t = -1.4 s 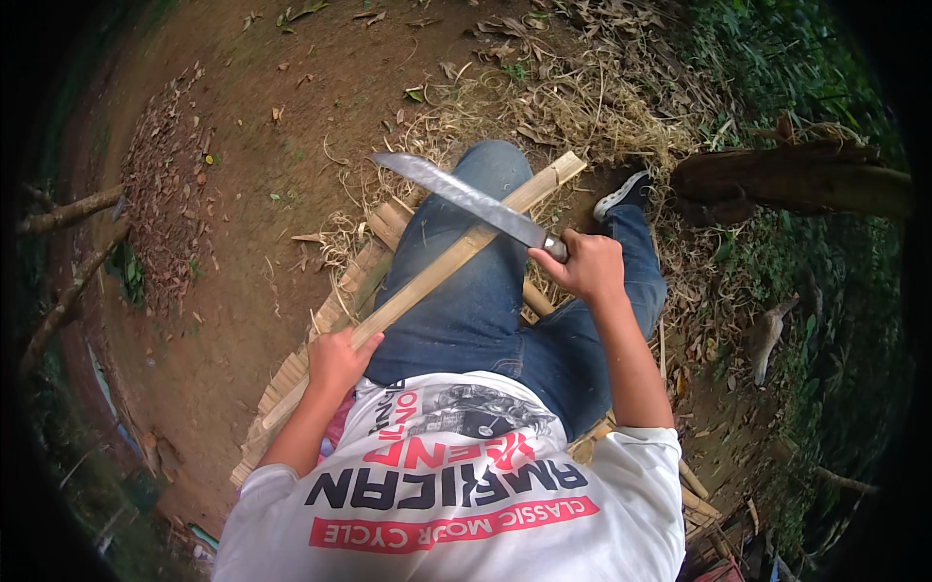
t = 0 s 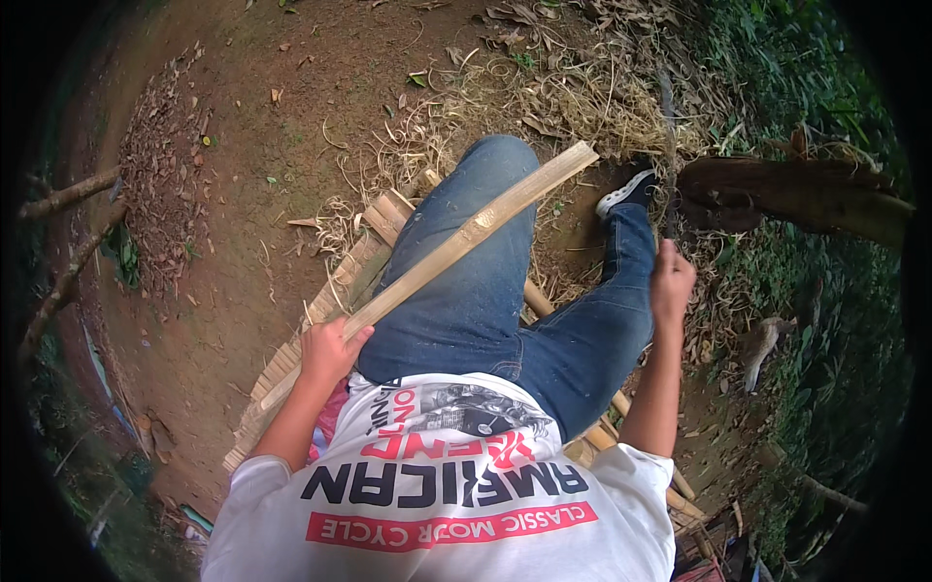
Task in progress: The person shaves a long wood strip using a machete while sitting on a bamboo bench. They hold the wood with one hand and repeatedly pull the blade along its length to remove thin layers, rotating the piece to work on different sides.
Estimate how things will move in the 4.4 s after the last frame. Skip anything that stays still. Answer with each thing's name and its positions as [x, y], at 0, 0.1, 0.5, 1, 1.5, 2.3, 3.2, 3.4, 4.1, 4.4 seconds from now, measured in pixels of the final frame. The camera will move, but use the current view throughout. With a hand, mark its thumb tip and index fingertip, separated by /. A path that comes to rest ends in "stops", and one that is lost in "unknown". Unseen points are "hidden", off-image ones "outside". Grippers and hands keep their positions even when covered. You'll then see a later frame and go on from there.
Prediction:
long steel machete: [670, 160] [611, 185] [480, 197] [739, 199] [457, 193] [501, 177] [499, 143] [520, 144] [547, 133] [463, 190]
long bamboo strip: [434, 263] [433, 262] [425, 267] [429, 255] [426, 261] [436, 244] [453, 240] stops
left hand: [375, 328]/[348, 335] [374, 329]/[346, 334] [374, 332]/[347, 339] [369, 334]/[348, 341] [366, 339]/[350, 352] [374, 329]/[358, 349] [390, 324]/[372, 342] [393, 320]/[375, 339] [392, 313]/[370, 336] [388, 314]/[366, 338]
right hand: [662, 240]/[653, 269] [615, 241]/[615, 263] [538, 244]/[573, 245] [713, 263]/[701, 284] [515, 247]/[556, 246] [554, 244]/[592, 250] [534, 223]/[571, 230] [557, 213]/[593, 222] [582, 191]/[613, 203] [541, 217]/[579, 215]

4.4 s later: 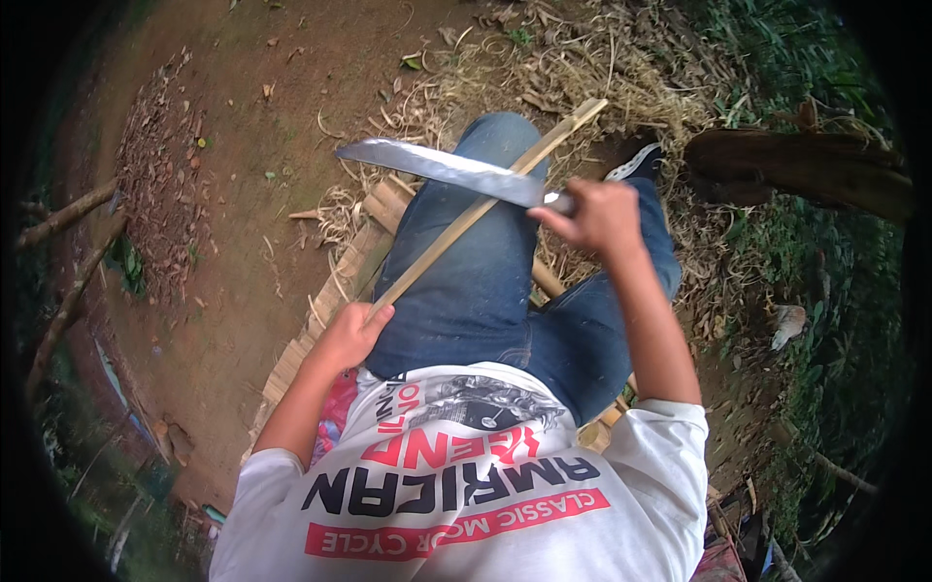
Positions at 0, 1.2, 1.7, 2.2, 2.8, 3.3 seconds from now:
long steel machete: [463, 173] [612, 93] [755, 149] [627, 169] [651, 178] [493, 142]
long bamboo strip: [462, 223] [472, 214] [463, 207] [445, 195] [462, 211] [462, 213]
left hand: [391, 305]/[370, 331] [391, 298]/[372, 317] [382, 305]/[368, 318] [375, 308]/[365, 311] [357, 296]/[343, 338] [373, 275]/[339, 306]
right hand: [547, 198]/[585, 195] [633, 169]/[660, 183] [734, 205]/[722, 237] [619, 260]/[627, 273] [627, 266]/[627, 272] [535, 232]/[560, 238]

